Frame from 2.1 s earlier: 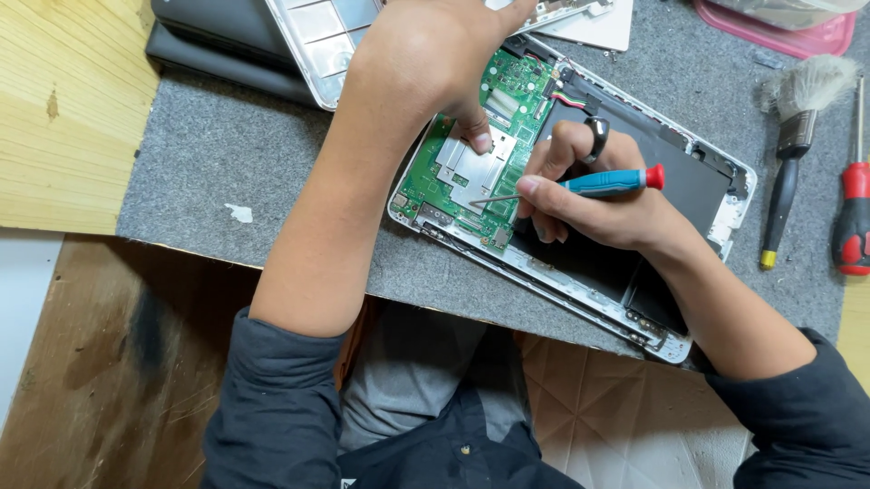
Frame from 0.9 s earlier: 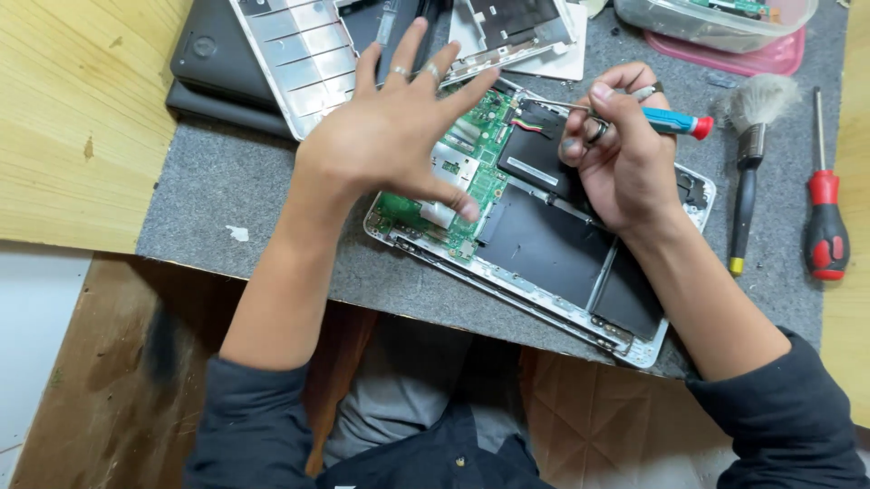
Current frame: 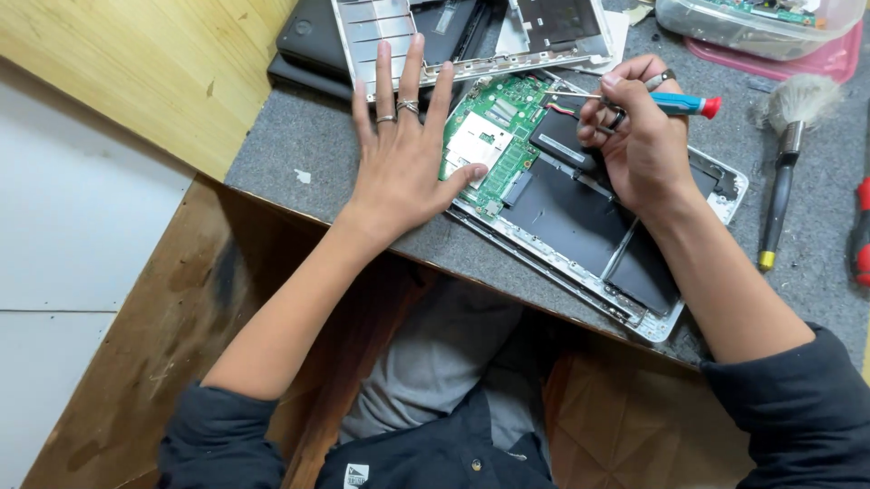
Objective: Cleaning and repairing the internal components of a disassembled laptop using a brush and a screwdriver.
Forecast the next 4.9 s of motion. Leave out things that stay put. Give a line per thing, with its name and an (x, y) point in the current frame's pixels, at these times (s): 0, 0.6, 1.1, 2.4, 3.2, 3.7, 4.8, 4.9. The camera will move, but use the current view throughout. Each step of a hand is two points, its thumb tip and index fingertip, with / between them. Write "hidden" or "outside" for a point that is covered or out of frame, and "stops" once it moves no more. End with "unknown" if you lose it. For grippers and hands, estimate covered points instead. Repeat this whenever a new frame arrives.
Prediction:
small teal screwdriver with red cap: (644, 101) (630, 112) (618, 113) (619, 113) (567, 141) (532, 146) stops
left hand: (484, 168)/(445, 66) (497, 245)/(465, 182) (491, 230)/(473, 196) (492, 233)/(467, 194) (442, 201)/(438, 206) (474, 209)/(437, 156) (476, 168)/(459, 121) (477, 168)/(460, 122)
right hand: (608, 83)/(613, 82) (590, 94)/(597, 91) (580, 94)/(586, 94) (581, 93)/(587, 92) (530, 131)/(538, 125) (513, 155)/(504, 132) (516, 154)/(514, 124) (517, 155)/(515, 125)

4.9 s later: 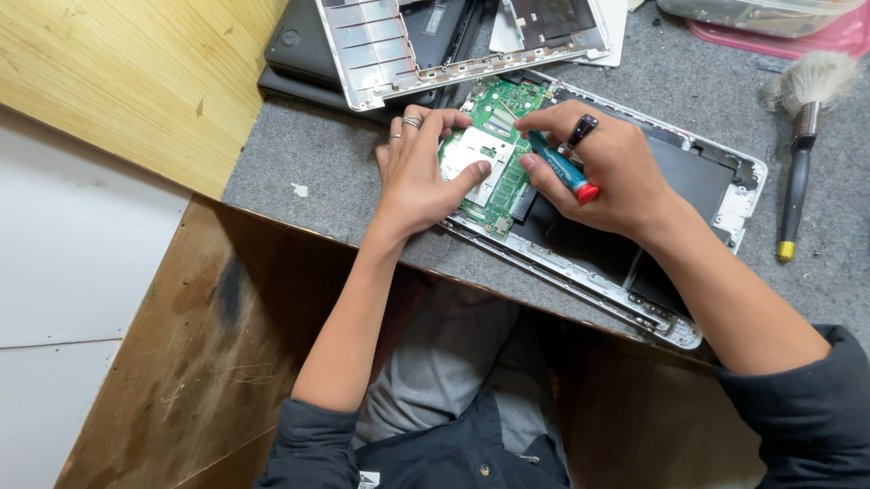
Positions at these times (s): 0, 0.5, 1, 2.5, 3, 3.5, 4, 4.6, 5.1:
small teal screwdriver with red cap: (548, 153) (558, 154) (605, 132) (623, 129) (597, 134) (573, 161) (555, 178) (559, 180) (565, 177)
left hand: (486, 173)/(466, 126) (449, 158)/(466, 138) (456, 158)/(467, 137) (502, 168)/(506, 115) (437, 227)/(437, 187) (451, 275)/(443, 231) (447, 282)/(440, 241) stops
right hand: (528, 160)/(525, 128) (537, 150)/(538, 118) (563, 106)/(574, 123) (590, 119)/(607, 111) (585, 124)/(571, 110) (551, 164)/(543, 143) (525, 191)/(537, 183) (533, 190)/(543, 188) (536, 183)/(547, 185)

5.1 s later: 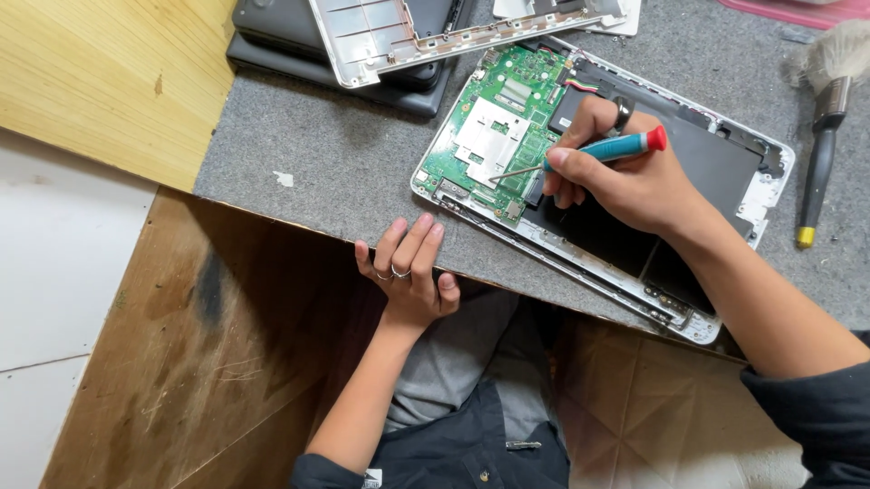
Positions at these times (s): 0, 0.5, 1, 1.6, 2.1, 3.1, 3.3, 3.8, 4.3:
right hand: (552, 161)/(564, 163) (547, 161)/(563, 167) (546, 158)/(565, 163) (548, 161)/(567, 167) (544, 155)/(555, 169) (541, 157)/(551, 169) stops

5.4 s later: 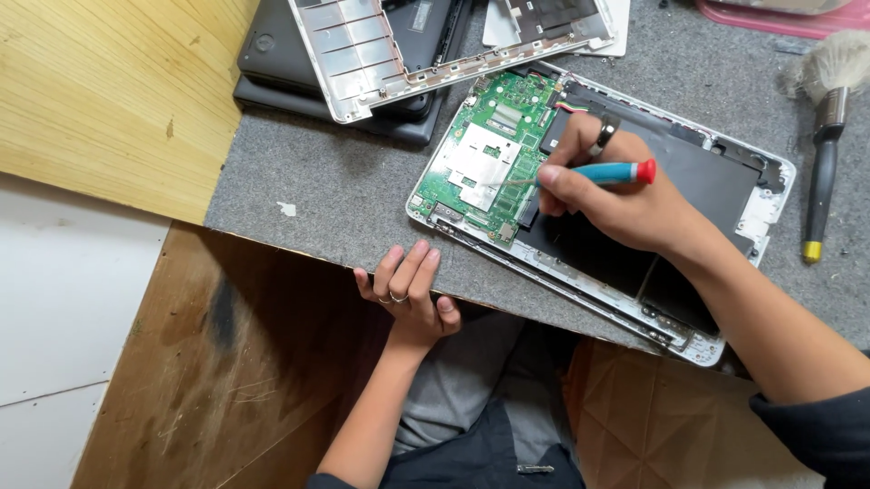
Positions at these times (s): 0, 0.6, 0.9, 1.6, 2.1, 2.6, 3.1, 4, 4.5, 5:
small teal screwdriver with red cap: (574, 175) (575, 171) (566, 190) (565, 195) (566, 192) (571, 188) stops

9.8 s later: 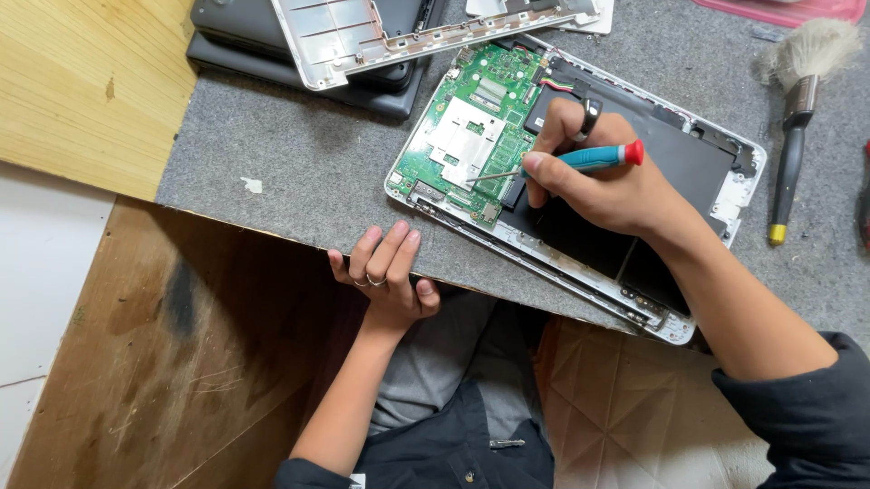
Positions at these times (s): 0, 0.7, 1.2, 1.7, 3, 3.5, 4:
right hand: (527, 169)/(540, 180) (529, 167)/(543, 180) (529, 169)/(547, 180) (534, 170)/(555, 168) (530, 171)/(555, 179) stops

